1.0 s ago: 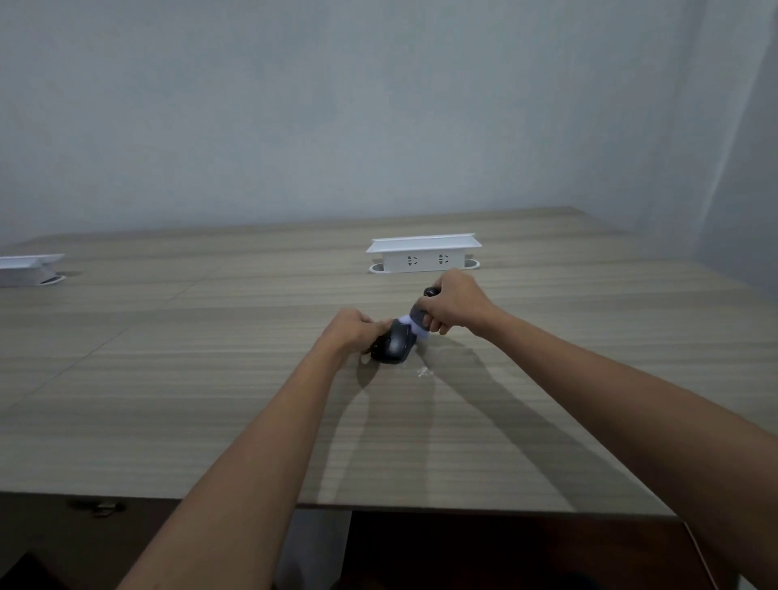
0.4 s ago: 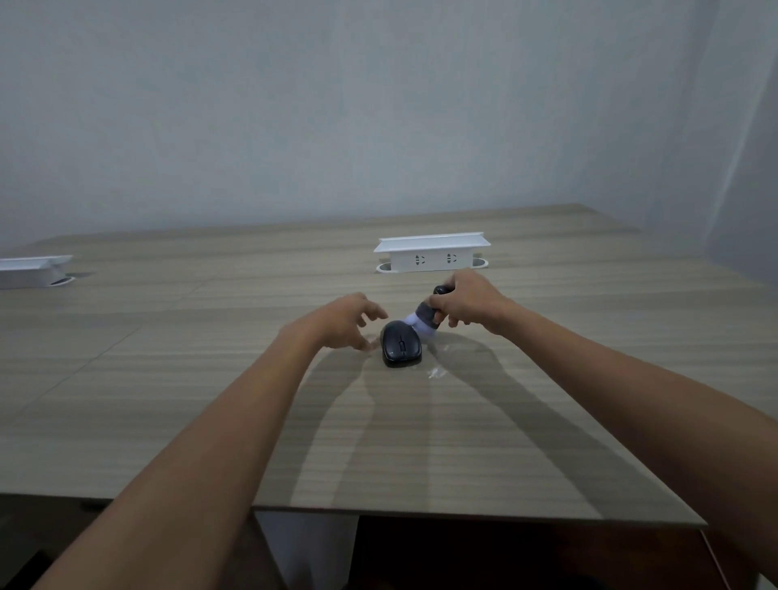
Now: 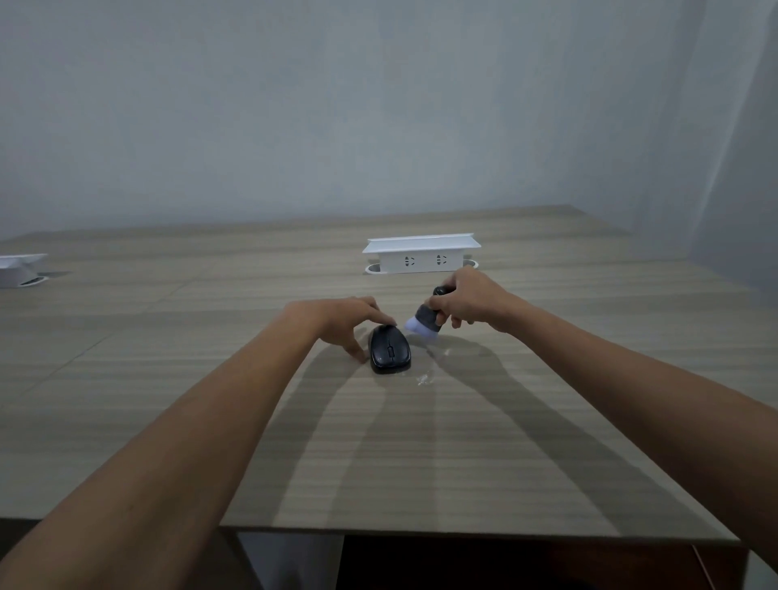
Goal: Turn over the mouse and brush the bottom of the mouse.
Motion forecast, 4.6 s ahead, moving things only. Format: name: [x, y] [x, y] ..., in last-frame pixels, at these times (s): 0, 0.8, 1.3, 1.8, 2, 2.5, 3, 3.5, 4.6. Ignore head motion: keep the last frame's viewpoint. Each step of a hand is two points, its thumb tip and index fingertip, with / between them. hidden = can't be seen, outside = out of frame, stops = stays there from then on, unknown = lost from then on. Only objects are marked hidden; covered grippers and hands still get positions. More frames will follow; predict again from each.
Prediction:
small dark-handled brush with white bristles: [427, 316] [418, 318] [433, 335] [430, 335] [411, 337] [428, 337] [421, 326] [421, 340] [404, 346]
left hand: [363, 359]/[391, 319] [383, 349]/[376, 322] [383, 353]/[385, 338] [382, 353]/[384, 341] [384, 353]/[386, 339] [383, 354]/[385, 340] [382, 354]/[386, 341] [385, 354]/[382, 345] [386, 346]/[382, 344]
right hand: [437, 303]/[440, 314] [431, 305]/[430, 319] [437, 324]/[441, 341] [436, 322]/[439, 339] [422, 322]/[425, 339] [432, 322]/[436, 339] [425, 316]/[439, 322] [429, 325]/[433, 345] [410, 354]/[404, 364]

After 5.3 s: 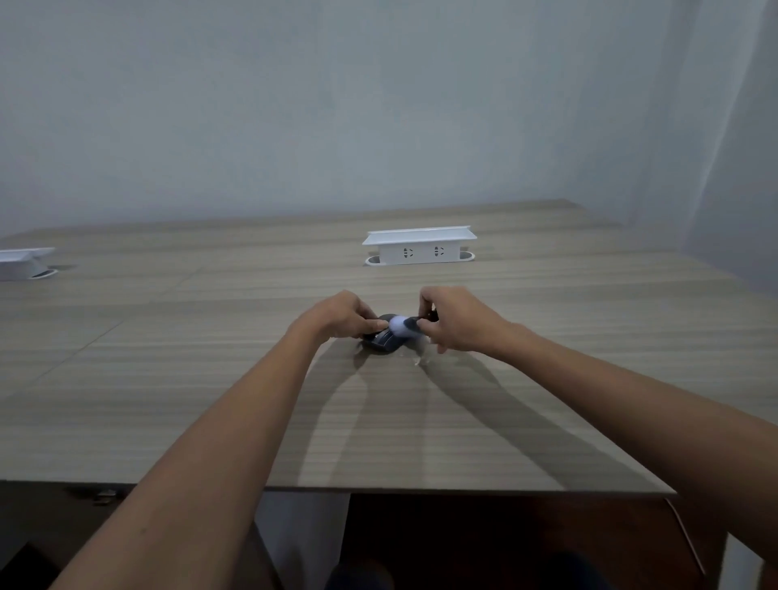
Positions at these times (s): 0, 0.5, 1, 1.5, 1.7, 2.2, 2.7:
black computer mouse: [384, 337] [383, 333] [384, 332] [384, 333] [392, 333] [408, 335] [409, 334]
small dark-handled brush with white bristles: [411, 325] [400, 335] [397, 335] [409, 329] [431, 321] [455, 305] [484, 311]
left hand: [387, 324]/[380, 328] [386, 323]/[380, 329] [386, 323]/[381, 329] [388, 324]/[380, 328] [390, 324]/[383, 327] [409, 318]/[396, 328] [374, 305]/[358, 300]
right hand: [416, 317]/[427, 318] [411, 332]/[413, 327] [406, 333]/[410, 328] [416, 325]/[419, 322] [435, 318]/[440, 313] [463, 303]/[466, 302] [492, 319]/[477, 306]

